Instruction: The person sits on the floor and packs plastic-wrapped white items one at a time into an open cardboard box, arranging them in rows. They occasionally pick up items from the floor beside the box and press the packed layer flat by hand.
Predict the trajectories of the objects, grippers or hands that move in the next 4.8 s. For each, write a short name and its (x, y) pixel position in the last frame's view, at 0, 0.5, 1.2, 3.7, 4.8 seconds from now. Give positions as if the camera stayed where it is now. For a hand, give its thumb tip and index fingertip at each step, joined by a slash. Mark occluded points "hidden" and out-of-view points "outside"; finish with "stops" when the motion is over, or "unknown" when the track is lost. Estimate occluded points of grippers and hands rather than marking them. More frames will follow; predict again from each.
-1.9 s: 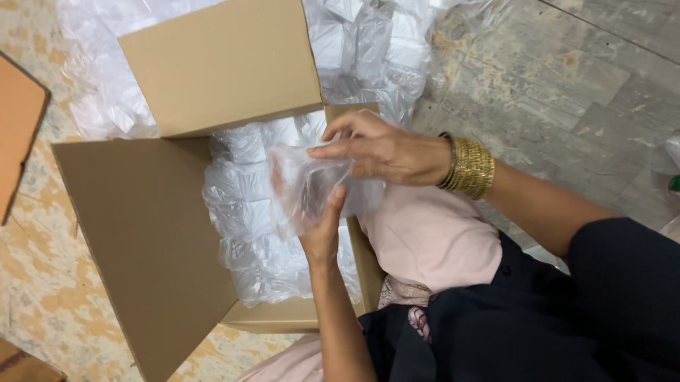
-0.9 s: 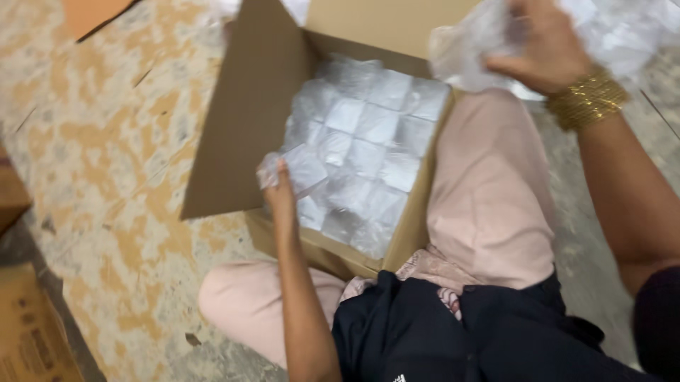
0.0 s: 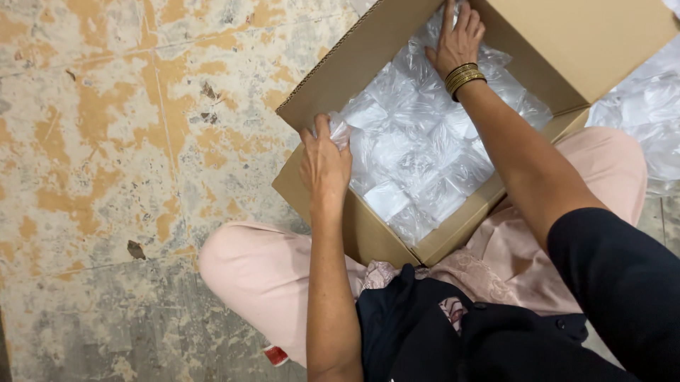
plastic-wrapped white box: (338, 131) (336, 136) (341, 132) (351, 154) hidden
plastic-wrapped white box: (444, 37) (447, 53) (448, 44) (448, 44) hidden
left hand: (346, 137)/(327, 117) (341, 147)/(325, 125) (334, 130)/(319, 114) (428, 224)/(425, 206) (587, 216)/(608, 176)
right hand: (423, 43)/outside (411, 66)/(446, 19) (364, 150)/(366, 98) unknown

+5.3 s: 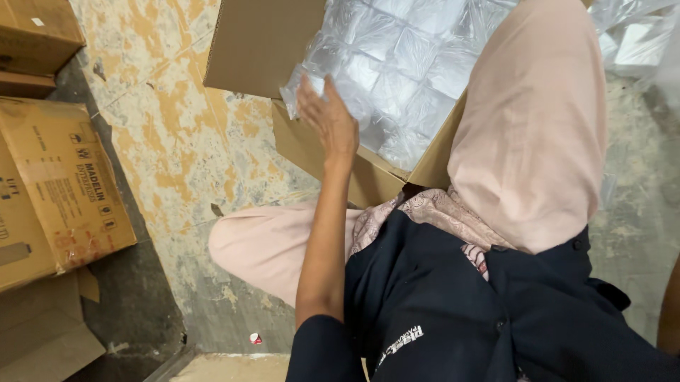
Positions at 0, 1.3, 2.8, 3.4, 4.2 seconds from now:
plastic-wrapped white box: hidden hidden (297, 68) (315, 64) (314, 90)
left hand: (346, 107)/(331, 79) (363, 120)/(353, 87) (269, 70)/(258, 48) (292, 55)/(291, 42) (393, 86)/(377, 60)
right hand: (516, 108)/(532, 94) (367, 126)/(362, 90) (564, 93)/(583, 63) (429, 112)/(428, 80) (431, 96)/(438, 77)

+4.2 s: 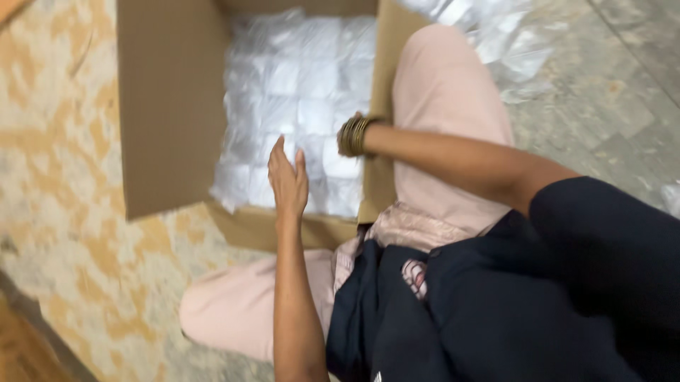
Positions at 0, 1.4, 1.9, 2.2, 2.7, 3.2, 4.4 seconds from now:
plastic-wrapped white box: hidden (473, 18) (211, 183) (224, 197) (244, 167) (234, 172) (254, 166)
left hand: (303, 152)/(282, 137) (371, 138)/(325, 95) (192, 182)/(169, 172) (205, 197)/(188, 196) (235, 167)/(218, 168) (276, 158)/(235, 149) (279, 164)/(266, 146)
right hand: (340, 146)/(338, 129) (448, 72)/outside unknown

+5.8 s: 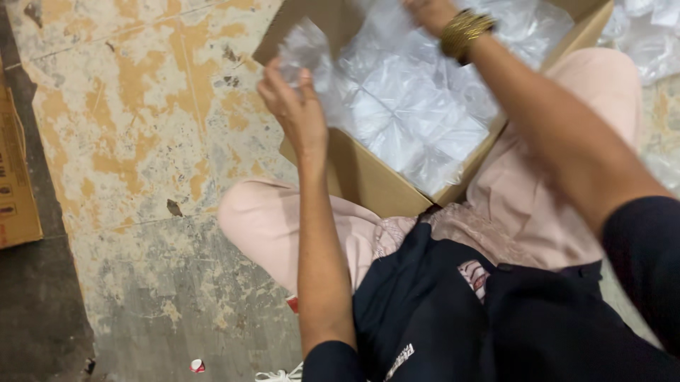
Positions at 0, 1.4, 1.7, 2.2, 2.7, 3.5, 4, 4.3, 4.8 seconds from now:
plastic-wrapped translucent box: (664, 176) (664, 176) (664, 176) (610, 166) outside (610, 140) (565, 169) (574, 168) (574, 162)
left hand: (304, 72)/(278, 57) (335, 45)/(328, 31) (350, 52)/(342, 40) (447, 95)/(451, 78) (551, 148)/(531, 104) (523, 145)/(516, 82) (499, 109)/(520, 111) (497, 114)/(504, 121) (521, 134)/(532, 100)
right hand: (370, 8)/(378, 4) (354, 61)/(377, 13) (451, 106)/(447, 74) (587, 179)/(614, 163) (580, 159)/(588, 134) (556, 148)/(568, 112) (583, 150)/(580, 137) (659, 141)/(633, 154) (558, 154)/(568, 127)

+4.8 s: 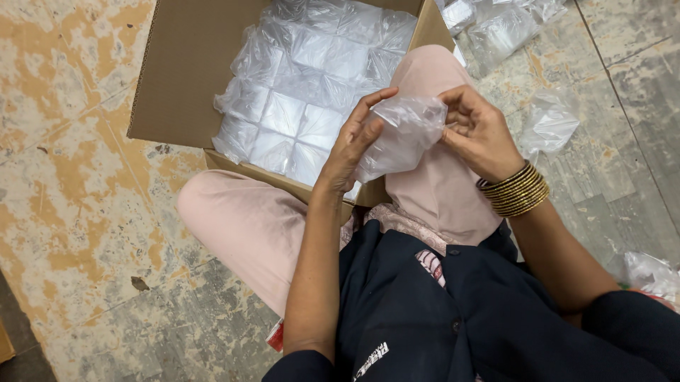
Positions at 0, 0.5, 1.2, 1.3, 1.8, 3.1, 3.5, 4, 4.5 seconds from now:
plastic-wrapped translucent box: (401, 135) (401, 140) (406, 141) (399, 144) (402, 145) (409, 126) stops
left hand: (377, 123)/(392, 92) (380, 120)/(402, 97) (399, 132)/(402, 108) (398, 133)/(401, 105) (398, 135)/(403, 102) (377, 111)/(408, 108) (379, 108)/(397, 95) (389, 115)/(401, 98) (385, 116)/(396, 95)
right hand: (435, 129)/(435, 105) (450, 111)/(456, 87) (447, 129)/(439, 130) (441, 133)/(436, 130) (431, 141)/(422, 131) (434, 119)/(420, 108) (443, 109)/(434, 104) (451, 100)/(424, 108) (447, 108)/(442, 121)

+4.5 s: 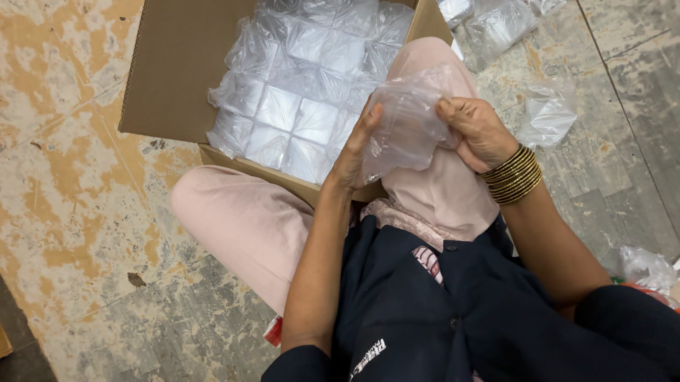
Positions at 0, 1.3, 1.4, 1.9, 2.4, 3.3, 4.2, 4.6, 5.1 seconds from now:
plastic-wrapped translucent box: (408, 122) (400, 112) (402, 114) (404, 113) (399, 112) (396, 118) (390, 131) (387, 121) (376, 110)
left hand: (380, 112)/(392, 89) (390, 110)/(380, 77) (393, 112)/(384, 78) (394, 111)/(376, 77) (381, 112)/(382, 87) (371, 106)/(376, 86) (334, 117)/(346, 109) (329, 107)/(359, 94) (388, 116)/(392, 97)
right hand: (443, 103)/(438, 117) (403, 160)/(419, 79) (402, 158)/(416, 78) (394, 148)/(417, 81) (397, 154)/(409, 81) (392, 155)/(400, 82) (397, 169)/(405, 88) (400, 163)/(409, 88) (397, 157)/(408, 75)

